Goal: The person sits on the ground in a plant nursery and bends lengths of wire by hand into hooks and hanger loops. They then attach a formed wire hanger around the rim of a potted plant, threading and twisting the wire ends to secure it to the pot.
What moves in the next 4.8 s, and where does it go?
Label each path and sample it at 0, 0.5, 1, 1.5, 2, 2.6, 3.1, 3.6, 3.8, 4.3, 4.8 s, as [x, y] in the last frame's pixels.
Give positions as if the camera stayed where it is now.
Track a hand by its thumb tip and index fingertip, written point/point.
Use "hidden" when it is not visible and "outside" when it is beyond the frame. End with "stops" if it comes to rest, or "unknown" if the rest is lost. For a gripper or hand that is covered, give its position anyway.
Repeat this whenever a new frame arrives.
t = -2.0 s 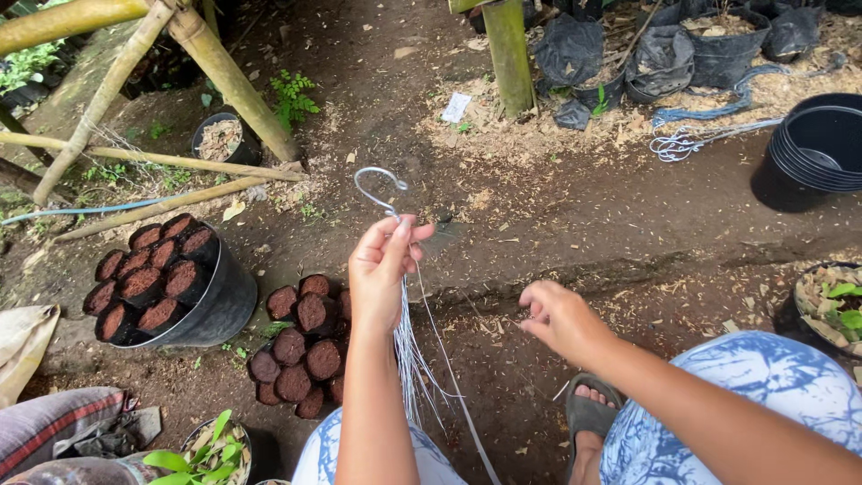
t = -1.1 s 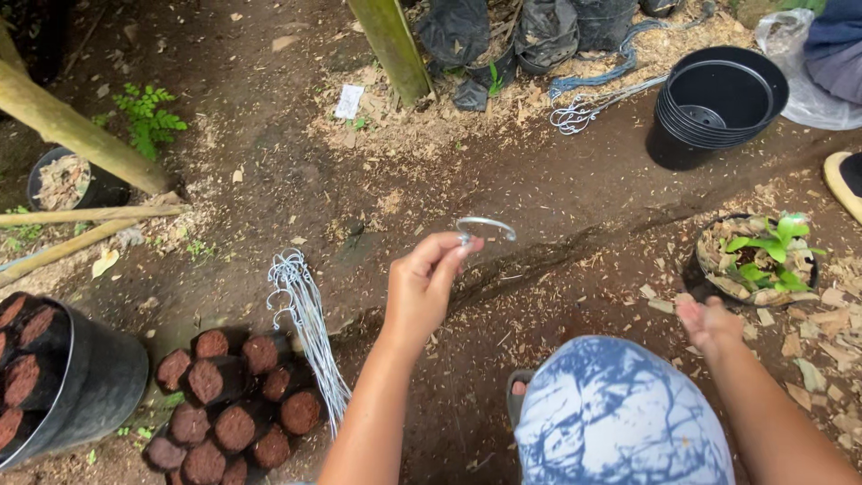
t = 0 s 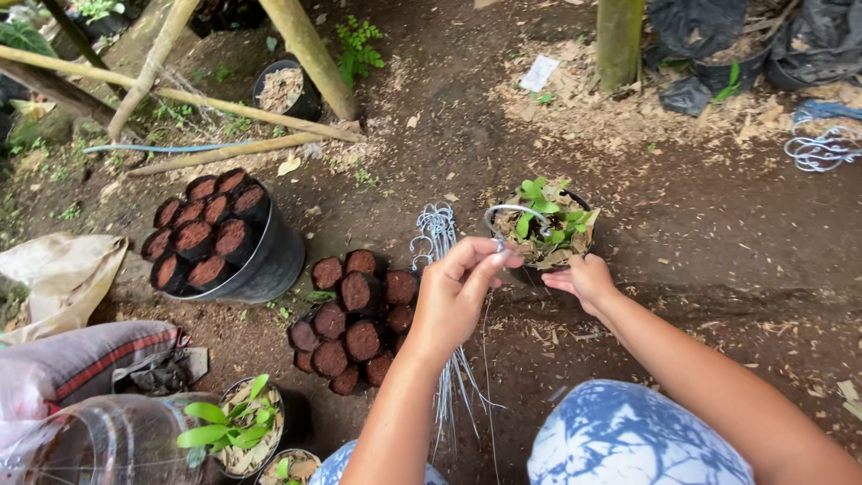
wire pot hanger with hook: [500, 247] [486, 243] [486, 256] [503, 258] [535, 232] [555, 237] [549, 239] [538, 237] [539, 241] stops
left hand: [499, 256]/[507, 253] [489, 252]/[497, 247] [490, 262]/[493, 259] [505, 263]/[507, 260] [533, 242]/[533, 237] [551, 248]/[553, 242] [545, 251]/[549, 247] stops
right hand: [567, 251]/[555, 257] [591, 243]/[586, 232] [623, 301]/[621, 291] [579, 267]/[547, 256] [537, 266]/[522, 257] [539, 274]/[526, 264] [612, 237]/[599, 235] [617, 229]/[597, 213] [616, 214]/[596, 201] [608, 218]/[597, 194] [599, 224]/[617, 216]

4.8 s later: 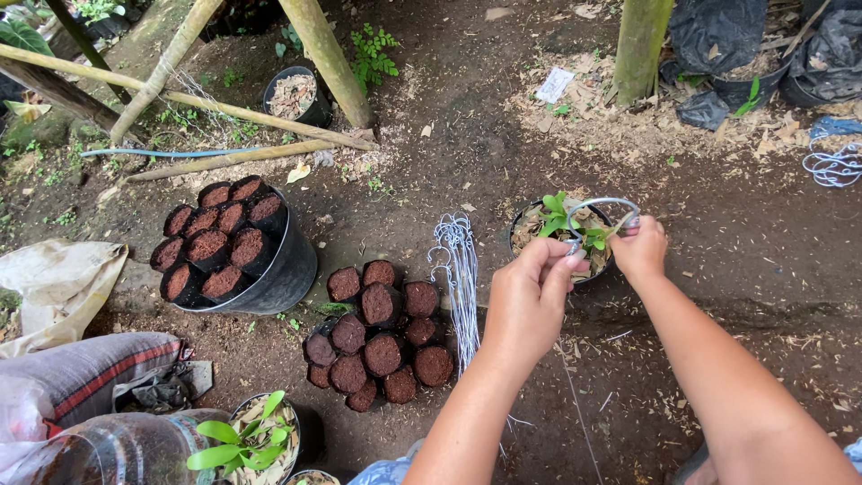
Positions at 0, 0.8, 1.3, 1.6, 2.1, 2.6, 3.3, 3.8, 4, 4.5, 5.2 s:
wire pot hanger with hook: [575, 248] [585, 243] [563, 235] [542, 234] [522, 249] [507, 261] [564, 284] [563, 275] [565, 276] [561, 273] [560, 271]
left hand: [572, 257]/[576, 256] [581, 253]/[585, 252] [565, 246]/[566, 242] [549, 242]/[552, 237] [530, 277]/[537, 260] [526, 293]/[528, 274] [579, 316]/[583, 302] [577, 305]/[583, 292] stops
right hand: [608, 233]/[626, 226] [613, 205]/[619, 207] [635, 212]/[635, 206] [613, 306]/[633, 287] [615, 321]/[620, 317] [619, 314]/[624, 312] [585, 309]/[583, 304] [576, 299]/[578, 295] stops

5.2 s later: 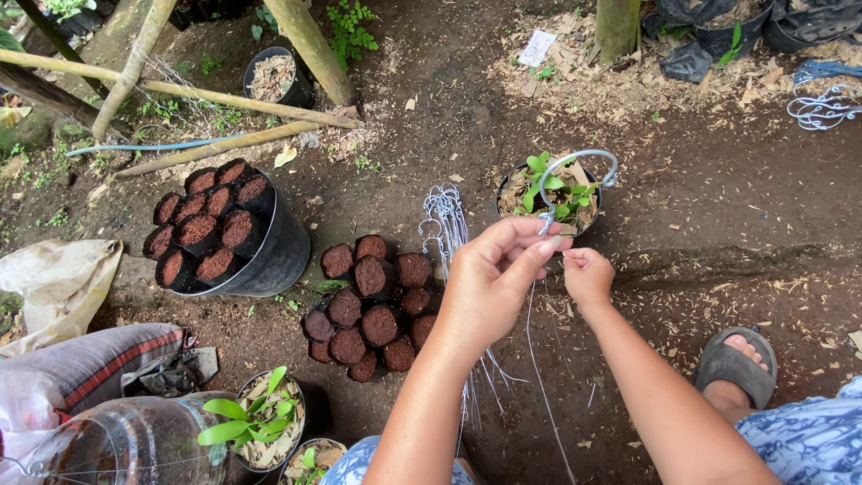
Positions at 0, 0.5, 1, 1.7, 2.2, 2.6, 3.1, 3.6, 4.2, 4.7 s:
wire pot hanger with hook: [545, 226] [544, 226] [546, 227] [546, 225] [548, 225] [546, 228] [548, 228] [528, 315] [552, 357] [547, 360]
black pot with green plant and dry leaf mulch: [550, 197] [550, 197] [550, 197] [550, 197] [550, 197] [550, 197] [550, 197] [550, 197] [550, 197] [567, 212]
left hand: [550, 243]/[556, 230] [547, 244]/[553, 231] [551, 246]/[557, 231] [550, 244]/[556, 231] [553, 244]/[559, 232] [553, 248]/[559, 233] [557, 247]/[563, 232] [499, 245]/[543, 271] [542, 286]/[540, 263] [553, 278]/[563, 266]
right hand: [565, 256]/[566, 253] [566, 256]/[567, 254] [570, 260]/[570, 258] [569, 257]/[570, 255] [568, 257]/[569, 255] [572, 260]/[573, 257] [572, 259]/[573, 256] [583, 267]/[582, 261] [594, 280]/[595, 273] [585, 289]/[583, 280]

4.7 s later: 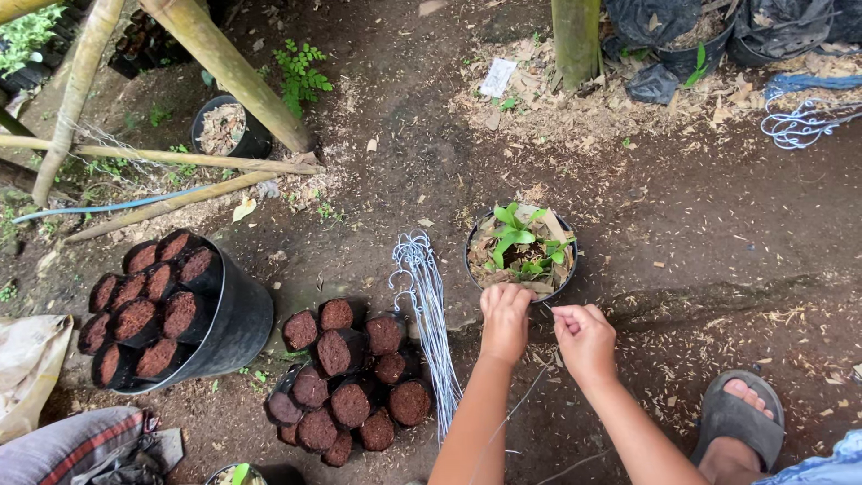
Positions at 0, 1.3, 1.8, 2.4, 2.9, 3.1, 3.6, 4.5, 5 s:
wire pot hanger with hook: [525, 397] [487, 358] [485, 358] [484, 346] [481, 341] [479, 339] [477, 343] [482, 345] [490, 351]
black pot with green plant and dry leaf mulch: [521, 253] [504, 216] [501, 217] [504, 211] [498, 207] [498, 208] [502, 212] [503, 215] [507, 219]
left hand: [524, 309]/[533, 297] [518, 259]/[510, 245] [518, 261]/[510, 248] [518, 253]/[510, 241] [511, 243]/[500, 232] [511, 243]/[499, 232] [513, 249]/[503, 234] [515, 251]/[507, 240] [518, 262]/[513, 251]
right hand: [558, 318]/[555, 309] [536, 267]/[534, 258] [535, 268]/[534, 259] [532, 262]/[532, 253] [532, 254]/[531, 245] [527, 252]/[526, 243] [526, 254]/[525, 244] [524, 251]/[526, 244] [532, 275]/[533, 268]

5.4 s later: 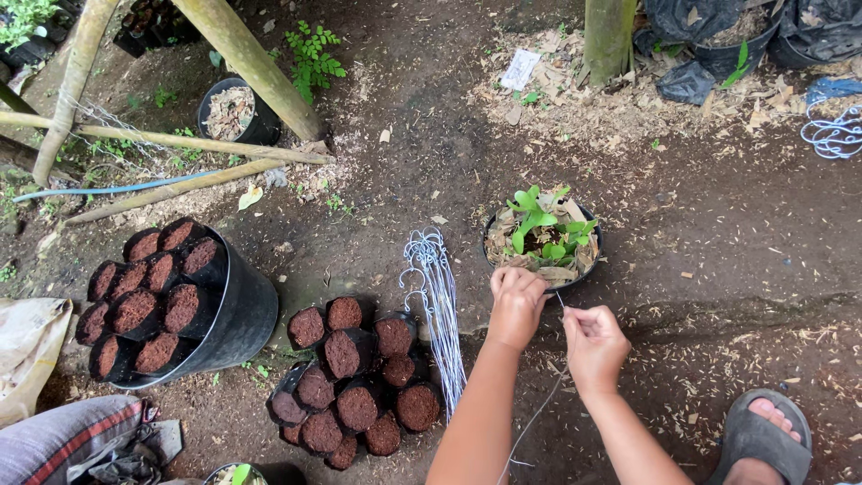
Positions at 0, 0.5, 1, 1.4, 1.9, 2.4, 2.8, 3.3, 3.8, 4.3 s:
wire pot hanger with hook: [543, 404] [578, 409] [548, 405] [554, 404] [568, 403] [571, 403] [572, 403] [589, 409] [590, 409] [582, 408]
left hand: [547, 297]/[545, 289] [548, 308]/[552, 301] [559, 308]/[560, 298] [567, 311]/[562, 299] [566, 309]/[555, 296] [573, 312]/[557, 298] [572, 314]/[560, 297] [567, 307]/[561, 300] [566, 307]/[563, 301] [558, 308]/[561, 302]
right hand: [565, 312]/[571, 317] [565, 317]/[569, 321] [569, 318]/[574, 314] [571, 318]/[576, 312] [555, 284]/[560, 282] [563, 276]/[570, 272] [563, 286]/[569, 285] [570, 308]/[578, 306] stops

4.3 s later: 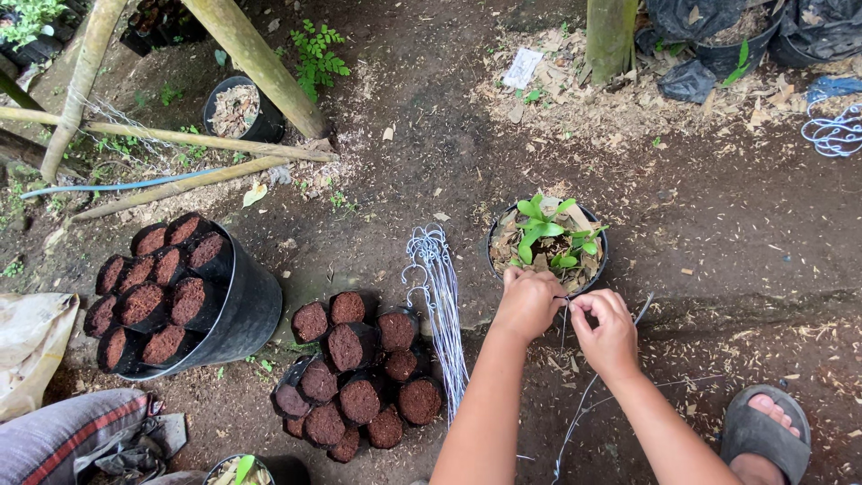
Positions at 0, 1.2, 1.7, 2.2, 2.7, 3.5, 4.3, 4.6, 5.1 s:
wire pot hanger with hook: [582, 404] [569, 402] [574, 403] [571, 403] [585, 389] [534, 447] [530, 281] [546, 248] [582, 238]
left hand: [559, 304]/[562, 299] [562, 305]/[559, 302] [565, 308]/[559, 301] [563, 308]/[559, 298] [558, 300]/[560, 296] [508, 318]/[510, 287] [539, 270]/[549, 237] [556, 200]/[560, 172] [560, 243]/[562, 229]
right hand: [573, 307]/[579, 306] [566, 307]/[570, 304] [563, 314]/[566, 310] [576, 309]/[573, 291] [541, 424]/[546, 384] [530, 467]/[539, 465] [541, 277]/[534, 295] [550, 284]/[556, 272] [589, 273]/[577, 261]

